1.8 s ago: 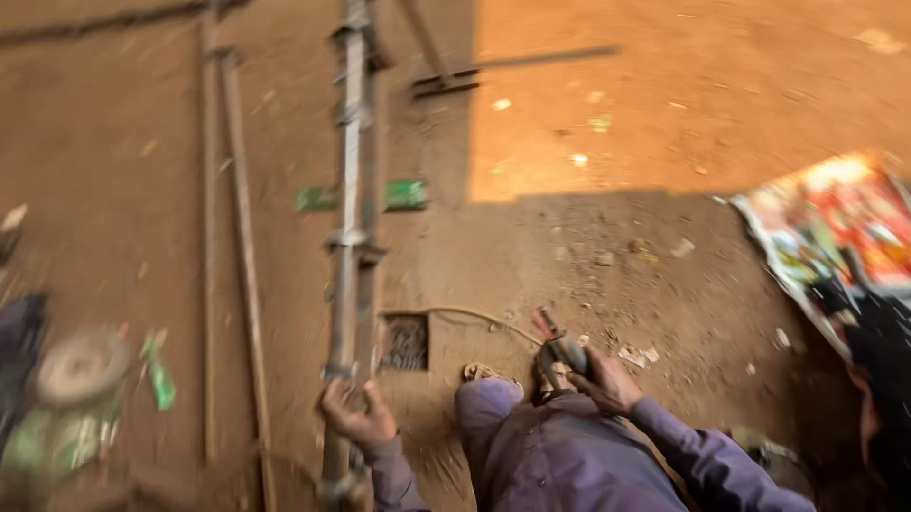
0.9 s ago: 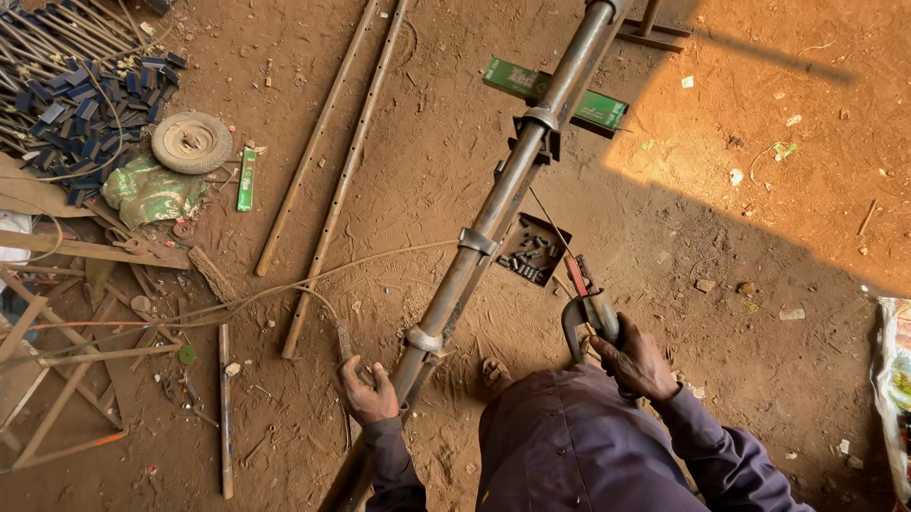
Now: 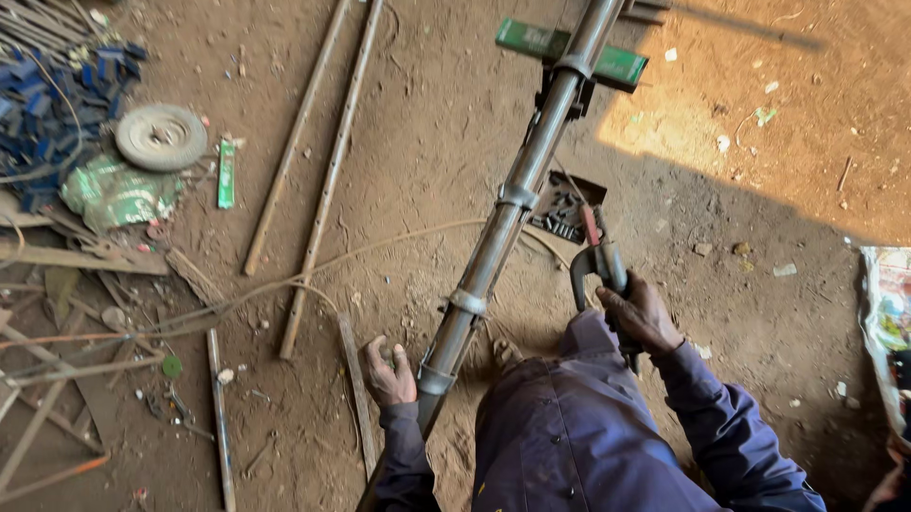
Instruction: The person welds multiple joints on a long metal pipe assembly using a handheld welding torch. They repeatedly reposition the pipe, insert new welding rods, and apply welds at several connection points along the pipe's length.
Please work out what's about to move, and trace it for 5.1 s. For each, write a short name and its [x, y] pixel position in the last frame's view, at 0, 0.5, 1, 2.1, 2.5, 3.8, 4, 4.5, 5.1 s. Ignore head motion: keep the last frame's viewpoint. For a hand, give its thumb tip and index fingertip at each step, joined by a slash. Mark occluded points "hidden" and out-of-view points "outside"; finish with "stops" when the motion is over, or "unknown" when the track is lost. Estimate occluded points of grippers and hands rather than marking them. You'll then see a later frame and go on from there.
long steel pipe with collars: [518, 196] [520, 190] [521, 190] [526, 186] [529, 185] stops
welding electrode holder with rod: [604, 256] [603, 249] [597, 238] [588, 235] stops
left hand: [397, 346]/[382, 338] [409, 356]/[397, 351] [409, 353]/[394, 349] [414, 349]/[404, 349] [417, 347]/[406, 348] [421, 348]/[411, 347] stops
right hand: [599, 289]/[608, 287] [597, 280]/[604, 281] [590, 268]/[599, 270] [588, 269]/[607, 265] [586, 262]/[602, 259] stops

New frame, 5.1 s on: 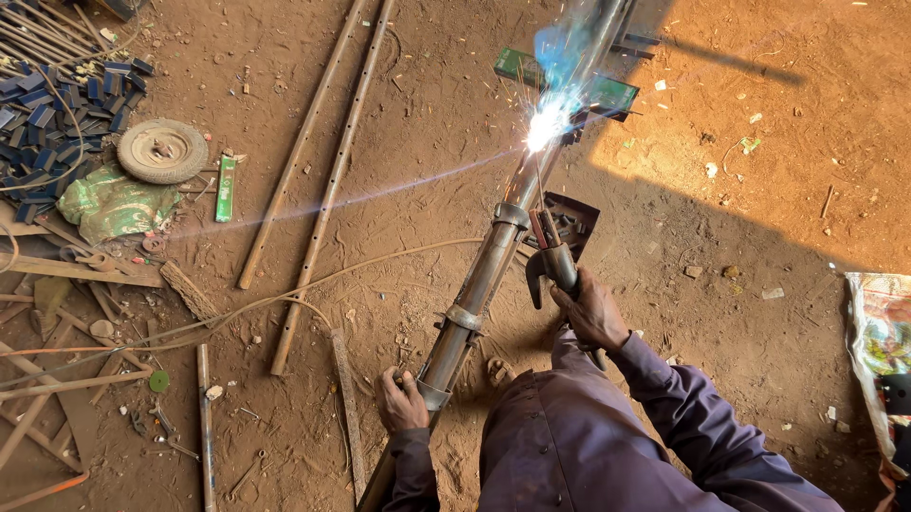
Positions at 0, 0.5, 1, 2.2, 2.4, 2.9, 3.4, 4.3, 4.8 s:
long steel pipe with collars: [511, 216] [511, 214] [512, 215] [512, 214] [511, 214] [512, 215] [497, 225] [434, 311] [421, 331]
welding electrode holder with rod: [557, 259] [557, 257] [557, 258] [556, 259] [556, 258] [570, 274] [592, 282] [571, 268] [565, 287]
left hand: [404, 372]/[395, 371] [403, 371]/[396, 371] [404, 372]/[397, 371] [404, 373]/[396, 371] [406, 373]/[396, 371] [401, 376]/[393, 374] [383, 389]/[375, 385] [289, 501]/[279, 503] outside
right hand: [554, 289]/[570, 283] [554, 287]/[571, 283] [554, 288]/[570, 283] [554, 287]/[571, 283] [554, 288]/[573, 282] [567, 304]/[582, 290] [582, 311]/[600, 303] [560, 289]/[570, 285] [558, 308]/[563, 304]

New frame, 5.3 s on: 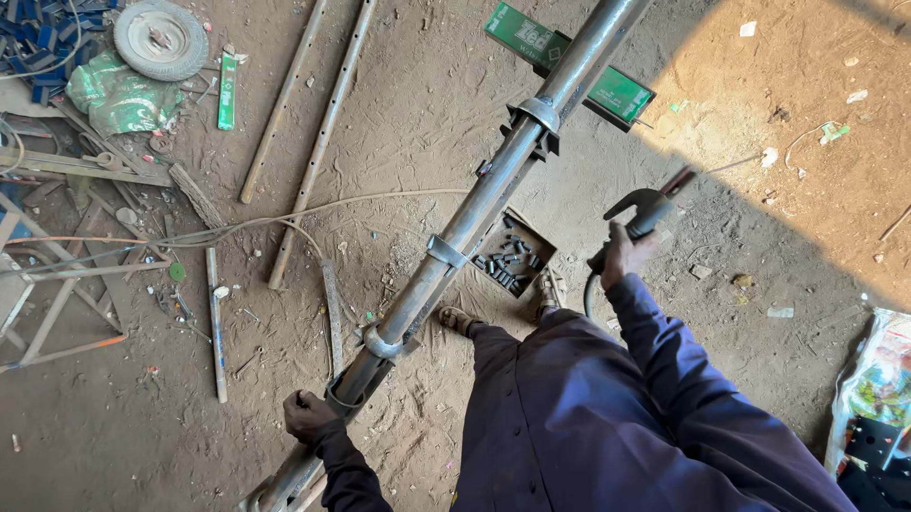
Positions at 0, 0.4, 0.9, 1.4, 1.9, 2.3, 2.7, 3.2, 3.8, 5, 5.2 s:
long steel pipe with collars: [446, 252] [478, 234] [501, 221] [490, 208] [506, 185] [534, 171] [545, 155] [531, 143] [510, 134] [518, 102] [513, 107]
welding electrode holder with rod: [651, 210] [594, 195] [623, 188] [589, 188] [585, 191] [609, 177] [613, 169] [599, 159] [606, 161] [590, 297] [572, 294]
left hand: [301, 389]/[298, 390] [325, 376]/[320, 375] [411, 308]/[396, 300] [498, 224]/[466, 186] [452, 243]/[422, 216] [418, 309]/[389, 292] [454, 314]/[421, 279] [443, 304]/[412, 268] [423, 287]/[397, 261] [429, 254]/[404, 229] [423, 257]/[401, 236]
right hand: [616, 217]/[641, 217] [579, 202]/[592, 206] [604, 192]/[603, 200] [578, 192]/[593, 198] [580, 192]/[597, 195] [600, 189]/[604, 187] [603, 172]/[614, 182] [589, 165]/[598, 175] [588, 173]/[605, 174] [589, 347]/[599, 271] [575, 346]/[581, 268]

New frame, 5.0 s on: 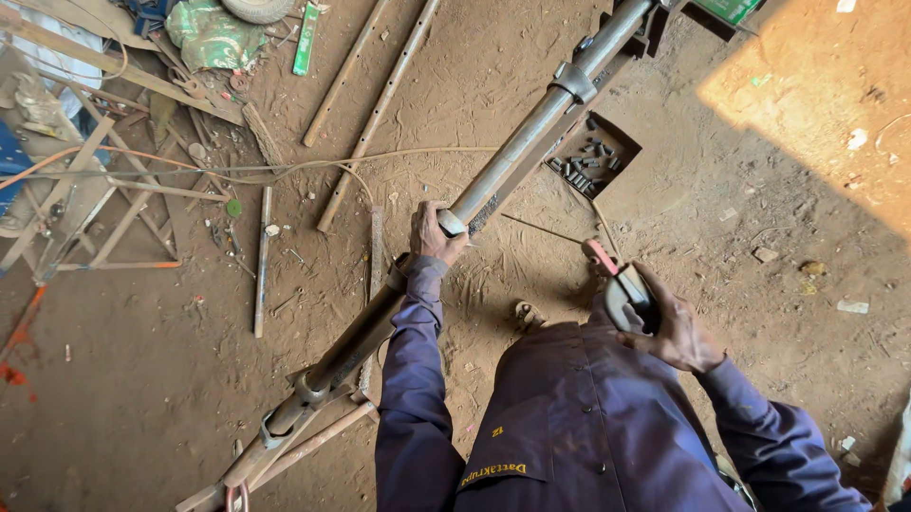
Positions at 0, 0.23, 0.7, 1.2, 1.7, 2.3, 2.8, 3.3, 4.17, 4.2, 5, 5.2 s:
long steel pipe with collars: [572, 84] [566, 90] [563, 98] [563, 99] [564, 100] [565, 100] [565, 101] [568, 99] [584, 81] [583, 80] [573, 89] [568, 90]
welding electrode holder with rod: [626, 289] [608, 283] [593, 286] [589, 287] [585, 286] [585, 285] [585, 283] [610, 273] [639, 272] [640, 271] [579, 255] [570, 260]
left hand: [463, 232]/[442, 205] [457, 235]/[438, 211] [452, 244]/[431, 216] [453, 247]/[431, 219] [452, 246]/[432, 218] [454, 239]/[431, 213] [443, 277]/[419, 252] [457, 240]/[439, 215] [474, 229]/[453, 202] [474, 228]/[454, 201] [391, 329]/[354, 311] [388, 334]/[352, 318]
right hand: [620, 341]/[640, 262] [605, 338]/[620, 258] [595, 340]/[603, 261] [590, 343]/[598, 261] [590, 339]/[593, 262] [586, 337]/[591, 262] [584, 336]/[590, 260] [617, 320]/[621, 258] [636, 331]/[662, 253] [636, 332]/[662, 253] [591, 311]/[590, 221] [588, 314]/[582, 226]

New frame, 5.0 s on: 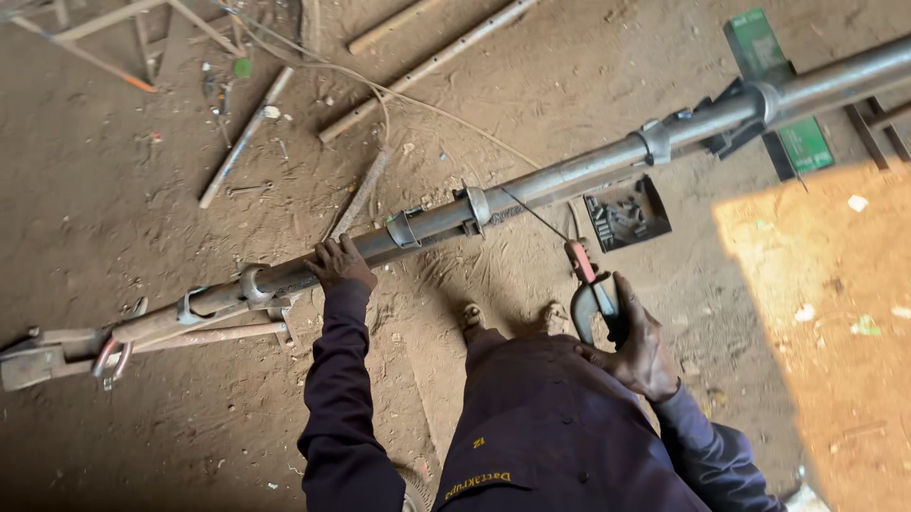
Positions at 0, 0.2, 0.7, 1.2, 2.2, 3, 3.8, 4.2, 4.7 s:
welding electrode holder with rod: [594, 293] [582, 293] [571, 293] [568, 295] [566, 294] [566, 294] [607, 280] [602, 290] [619, 285]
right hand: [577, 347]/[621, 269] [572, 348]/[610, 269] [563, 345]/[598, 268] [558, 347]/[593, 269] [554, 346]/[589, 270] [554, 348]/[588, 271] [585, 333]/[629, 259] [582, 344]/[628, 270] [596, 334]/[641, 264]

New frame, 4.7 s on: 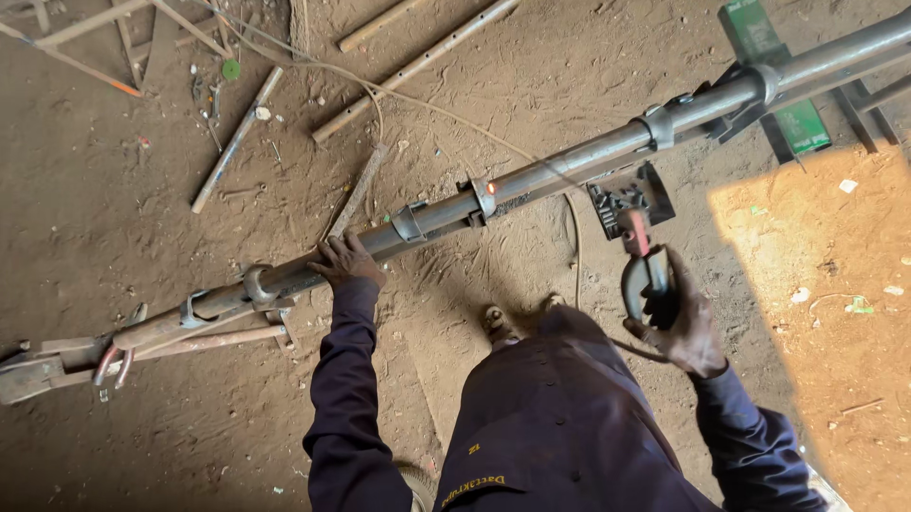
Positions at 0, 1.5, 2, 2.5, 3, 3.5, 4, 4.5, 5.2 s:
long steel pipe with collars: [658, 128] [644, 154] [643, 152] [642, 154] [643, 151] [643, 150] [636, 142] [675, 122] [694, 124]
welding electrode holder with rod: [646, 270] [601, 111] [596, 115] [590, 116] [591, 119] [593, 118] [621, 122] [671, 257] [729, 334]
left hand: [385, 272]/[345, 233] [371, 300]/[319, 264] [370, 300]/[318, 262] [364, 301]/[321, 264] [358, 293]/[320, 262] [357, 289]/[323, 264] [374, 287]/[331, 248] [445, 241]/[415, 194] [528, 253]/[533, 226]
right hand: [623, 322]/[669, 248] [630, 136]/[591, 101] [614, 137]/[586, 107] [610, 134]/[578, 112] [615, 136]/[583, 114] [617, 135]/[583, 116] [641, 176]/[628, 104] [635, 296]/[679, 246] [689, 340]/[745, 341]

